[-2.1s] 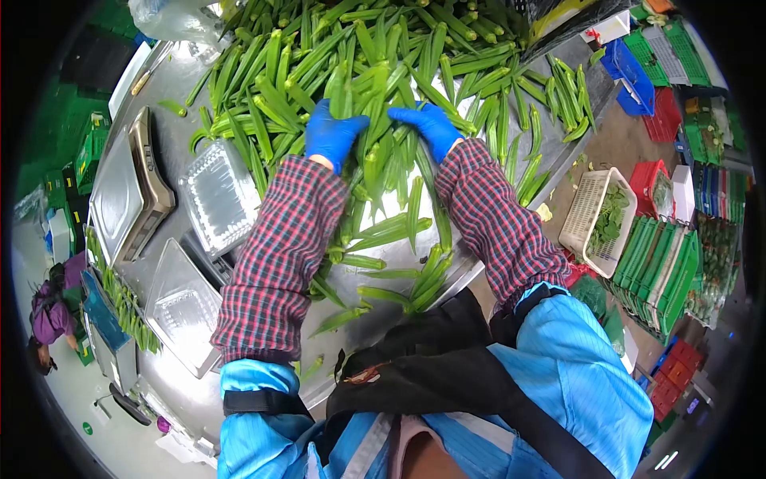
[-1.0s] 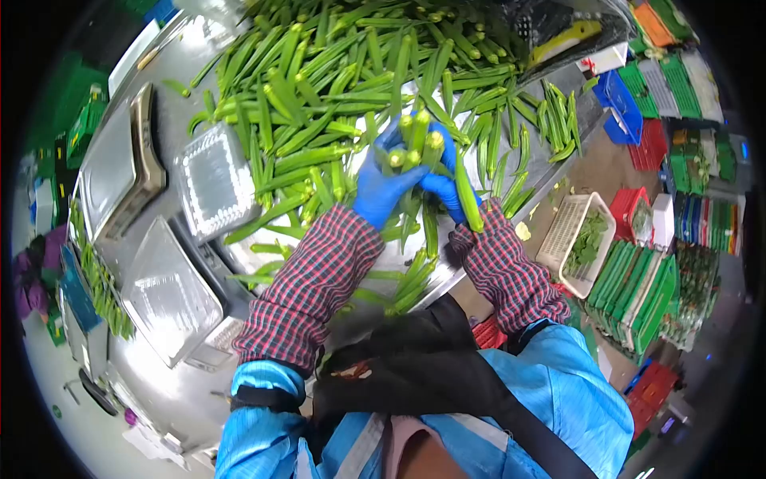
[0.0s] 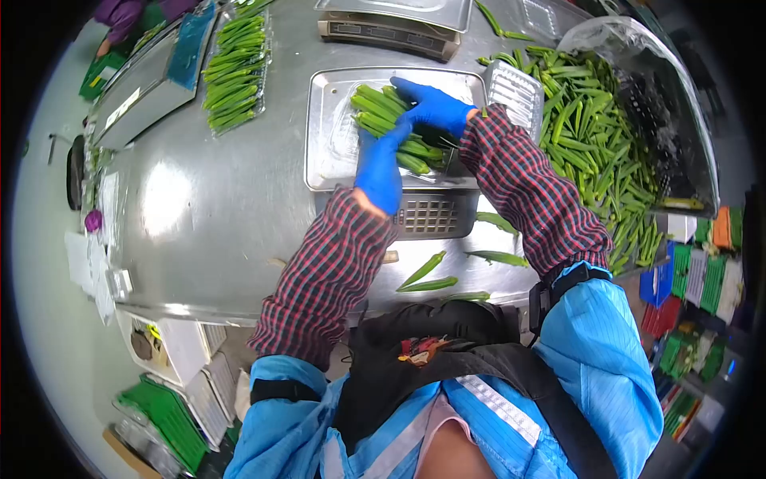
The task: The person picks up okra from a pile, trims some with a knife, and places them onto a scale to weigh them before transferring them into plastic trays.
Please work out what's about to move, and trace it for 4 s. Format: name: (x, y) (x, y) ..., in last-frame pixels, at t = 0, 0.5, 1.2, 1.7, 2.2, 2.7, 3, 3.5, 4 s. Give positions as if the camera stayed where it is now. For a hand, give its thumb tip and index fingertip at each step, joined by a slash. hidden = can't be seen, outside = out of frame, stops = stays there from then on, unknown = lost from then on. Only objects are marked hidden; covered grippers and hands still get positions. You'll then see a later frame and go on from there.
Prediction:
okra pod: hidden hidden hidden hidden (411, 164) (402, 163) (429, 159) (536, 213) hidden
left hand: (406, 125)/(400, 105) (378, 105)/(373, 78) (392, 171)/(396, 103) (392, 164)/(388, 91) (310, 173)/(292, 137) (322, 176)/(313, 145) (323, 166)/(316, 137) (329, 160)/(332, 138) (374, 158)/(381, 144)
right hand: (396, 122)/(390, 80) (452, 115)/(455, 104) (417, 131)/(420, 95) (428, 134)/(433, 98) (515, 149)/(514, 129) (440, 160)/(432, 150) (466, 168)/(459, 153) (565, 204)/(564, 194) (442, 155)/(435, 141)

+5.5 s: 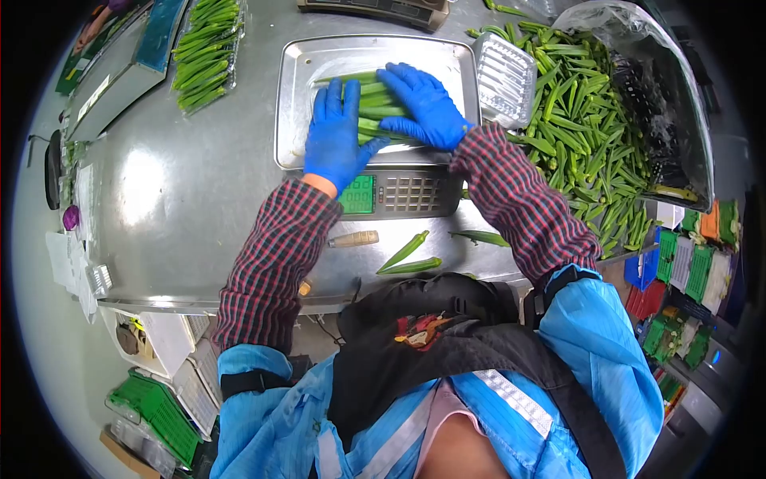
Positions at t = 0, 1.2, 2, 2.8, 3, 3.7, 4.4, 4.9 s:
bunch of okra: (371, 108) (378, 122) (375, 111) (345, 101) (273, 104) (209, 147) (202, 148) (198, 148)
clear plastic tray: (371, 110) (371, 110) (371, 110) (339, 106) (267, 112) (204, 149) (191, 151) (183, 151)
left hand: (385, 136)/(355, 82) (275, 177)/(264, 148) (336, 120)/(334, 94) (268, 103)/(279, 77) (219, 122)/(219, 96) (176, 155)/(180, 143) (185, 162)/(176, 148) (189, 157)/(171, 141)
right hand: (382, 123)/(383, 72) (498, 118)/(499, 95) (427, 99)/(424, 90) (412, 89)/(407, 77) (338, 80)/(334, 67) (239, 135)/(249, 103) (235, 122)/(240, 115) (229, 113)/(225, 110)

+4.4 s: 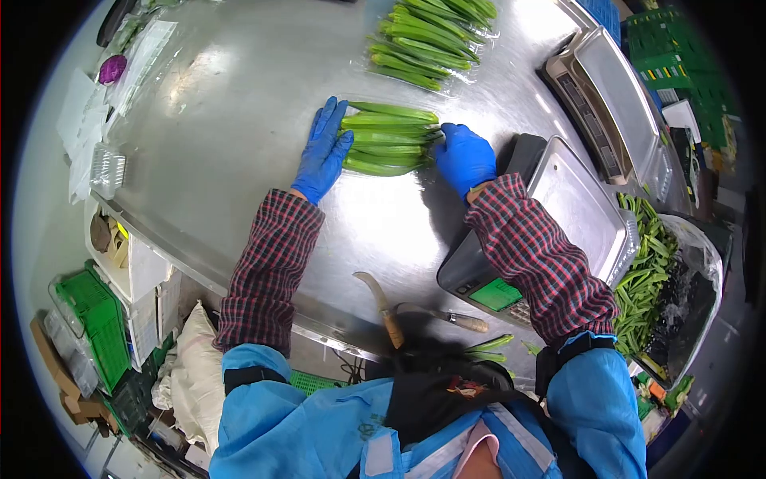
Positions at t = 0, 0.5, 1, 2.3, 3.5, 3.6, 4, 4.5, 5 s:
bunch of okra: (387, 139) (387, 139) (404, 127) stops
clear plastic tray: (387, 141) (387, 142) (405, 130) stops
clear plastic tray: (627, 242) (627, 242) (627, 242) (625, 238) (559, 226) stops
bunch of okra: hidden hidden hidden hidden (628, 335) (627, 337) (627, 341) (630, 352) (630, 350)
left hand: (350, 134)/(343, 103) (362, 135)/(353, 95) (398, 172)/(411, 115) (634, 320)/(644, 326) (625, 340)/(632, 317) (626, 335)/(637, 311) (617, 343)/(626, 330) (632, 361)/(640, 343) (623, 359)/(637, 342)
right hand: (441, 143)/(448, 137) (448, 132)/(439, 120) (616, 225)/(612, 209) (618, 342)/(623, 337) (617, 349)/(619, 346) (621, 346)/(622, 343) (625, 348)/(627, 346) (622, 355)/(635, 347) (627, 355)/(637, 350)

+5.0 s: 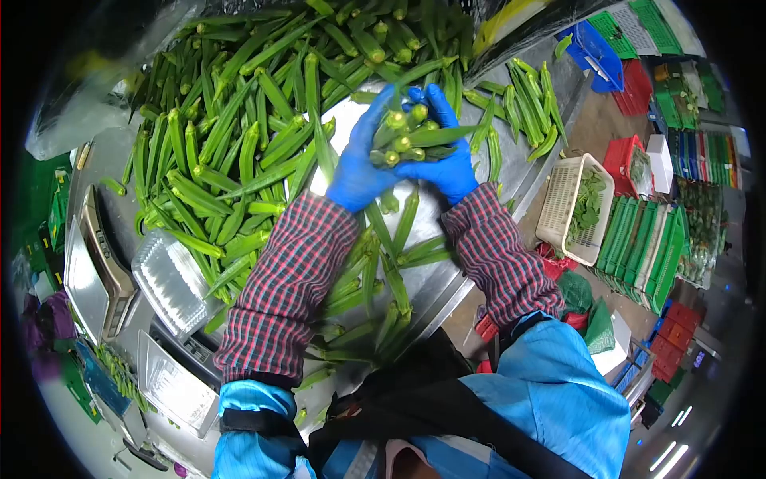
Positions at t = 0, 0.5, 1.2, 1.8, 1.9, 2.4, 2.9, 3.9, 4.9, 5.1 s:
bunch of okra: (407, 134) (406, 127) (165, 429) (176, 411) (175, 430) (178, 431) (179, 429) (178, 417) (175, 416) (173, 420)
left hand: (420, 171)/(393, 99) (426, 163)/(400, 102) (161, 431)/(148, 418) (188, 433)/(182, 426) (190, 441)/(184, 435) (192, 461)/(181, 449) (194, 435)/(180, 433) (172, 432)/(162, 427) (193, 418)/(165, 414) (184, 423)/(155, 420)
right hand: (398, 173)/(428, 88) (389, 164)/(421, 93) (157, 442)/(155, 429) (163, 398)/(151, 391) (154, 394)/(141, 386) (227, 324)/(216, 301) (198, 421)/(185, 423) (217, 400)/(197, 387) (174, 405)/(162, 398) (165, 400)/(156, 396)

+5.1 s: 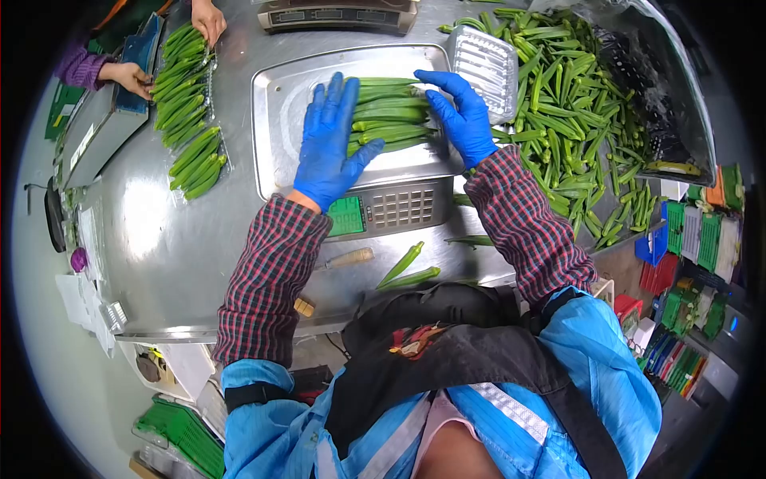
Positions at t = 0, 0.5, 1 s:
bunch of okra: (385, 114) (367, 116) (414, 112)
left hand: (377, 137)/(358, 82) (365, 148)/(369, 108) (381, 142)/(387, 107)
right hand: (429, 93)/(423, 77) (377, 99)/(376, 90) (554, 172)/(550, 161)

